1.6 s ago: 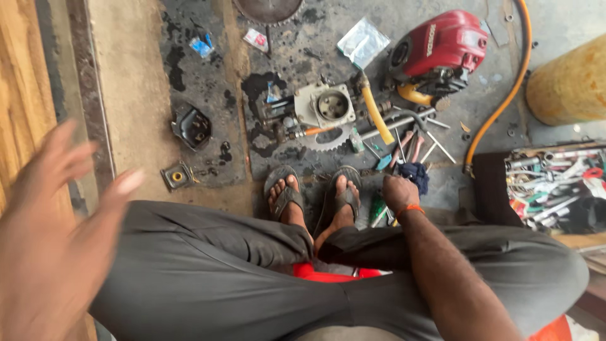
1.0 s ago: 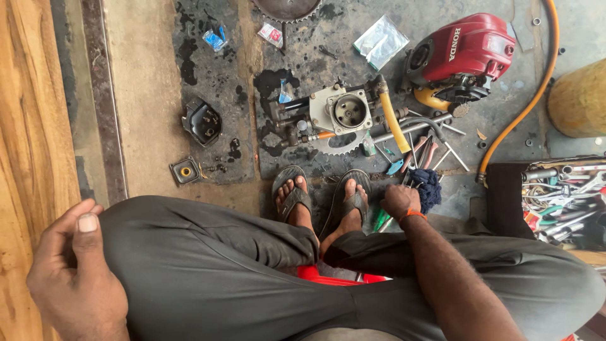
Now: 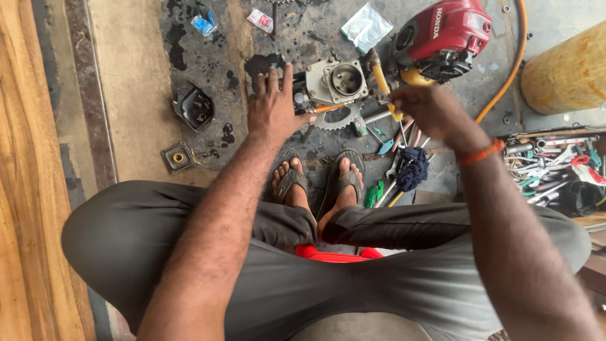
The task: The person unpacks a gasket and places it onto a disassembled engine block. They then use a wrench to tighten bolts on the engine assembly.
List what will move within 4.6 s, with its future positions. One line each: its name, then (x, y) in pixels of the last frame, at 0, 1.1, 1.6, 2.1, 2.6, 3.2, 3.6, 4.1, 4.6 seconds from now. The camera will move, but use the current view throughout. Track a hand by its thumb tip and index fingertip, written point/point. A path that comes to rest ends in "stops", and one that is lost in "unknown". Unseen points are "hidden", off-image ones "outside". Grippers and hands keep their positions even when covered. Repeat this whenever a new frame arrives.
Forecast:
small steel wrench: (393, 100) (349, 119) (381, 87) (374, 83) (357, 114) (376, 92) (375, 81) hidden hidden
right hand: (395, 105)/(391, 99) (347, 106)/(343, 106) (376, 86)/(369, 86) (359, 82)/(360, 88) (350, 91)/(344, 99) (369, 89)/(363, 89) (361, 83)/(371, 95) (360, 79)/(364, 89) (360, 89)/(363, 93)

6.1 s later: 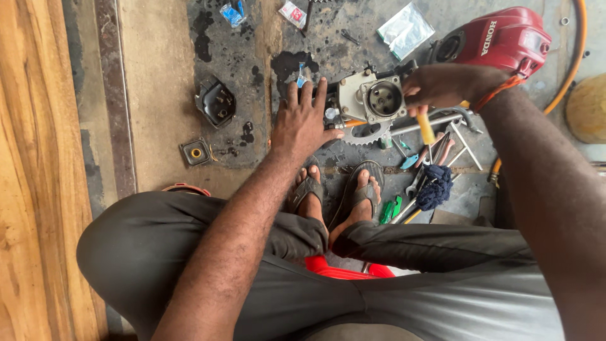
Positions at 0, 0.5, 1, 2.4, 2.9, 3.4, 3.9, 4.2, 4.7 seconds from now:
grey metal engine block assembly with yellow hose: (370, 98) (371, 99) (371, 99) (382, 109) (380, 104) (375, 99) (376, 104) stops
small steel wrench: hidden (408, 125) (390, 136) hidden (427, 127) (422, 122) (400, 147) (421, 140) (418, 129)
left hand: (343, 139)/(319, 80) (342, 139)/(318, 78) (348, 142)/(316, 82) (351, 158)/(330, 101) (388, 139)/(353, 54) (386, 135)/(336, 71) (389, 136)/(351, 85) (385, 140)/(350, 91) (379, 144)/(348, 88)
right hand: (396, 105)/(395, 111) (400, 124)/(392, 125) (389, 107)/(380, 116) (435, 132)/(448, 118) (417, 130)/(406, 133) (410, 127)/(403, 131) (396, 145)/(384, 153) (416, 136)/(403, 145) (407, 132)/(402, 139)

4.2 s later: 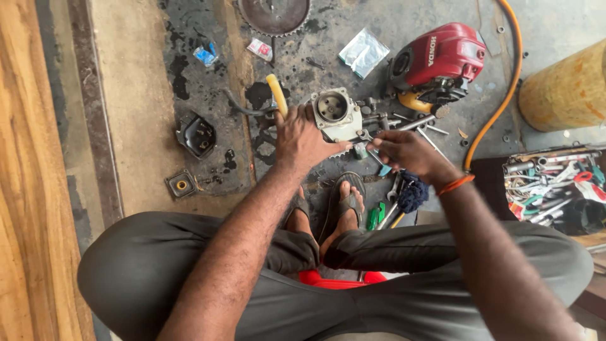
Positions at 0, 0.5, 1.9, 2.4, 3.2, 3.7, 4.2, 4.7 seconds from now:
small steel wrench: (380, 144) (375, 134) (362, 138) (366, 139) (372, 136) (370, 132) (358, 153) (374, 138)
right hand: (374, 141)/(366, 150) (365, 138)/(363, 145) (355, 147)/(344, 142) (358, 147)/(354, 150) (370, 143)/(360, 146) (363, 140)/(353, 137) (354, 147)/(349, 154) (367, 150)/(355, 149)

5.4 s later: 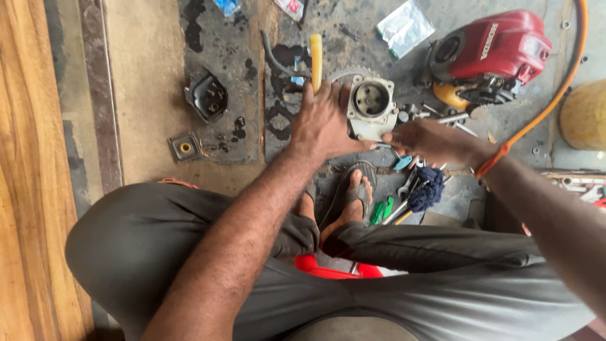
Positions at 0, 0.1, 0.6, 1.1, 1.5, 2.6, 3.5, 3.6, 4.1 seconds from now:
small steel wrench: (398, 147) (397, 146) (397, 152) (396, 158) (395, 164) (357, 162) (391, 135) (388, 137) (366, 154)
left hand: (371, 149)/(340, 90) (372, 145)/(342, 89) (373, 139)/(344, 83) (375, 156)/(343, 81) (345, 165)/(325, 95) (337, 146)/(322, 96) (361, 161)/(320, 111) (363, 158)/(323, 95) (366, 154)/(327, 123)
right hand: (384, 136)/(405, 157) (384, 136)/(404, 159) (388, 132)/(385, 159) (405, 148)/(399, 157) (391, 166)/(382, 157) (358, 156)/(342, 158) (391, 139)/(391, 144) (383, 141)/(393, 150) (367, 144)/(354, 157)

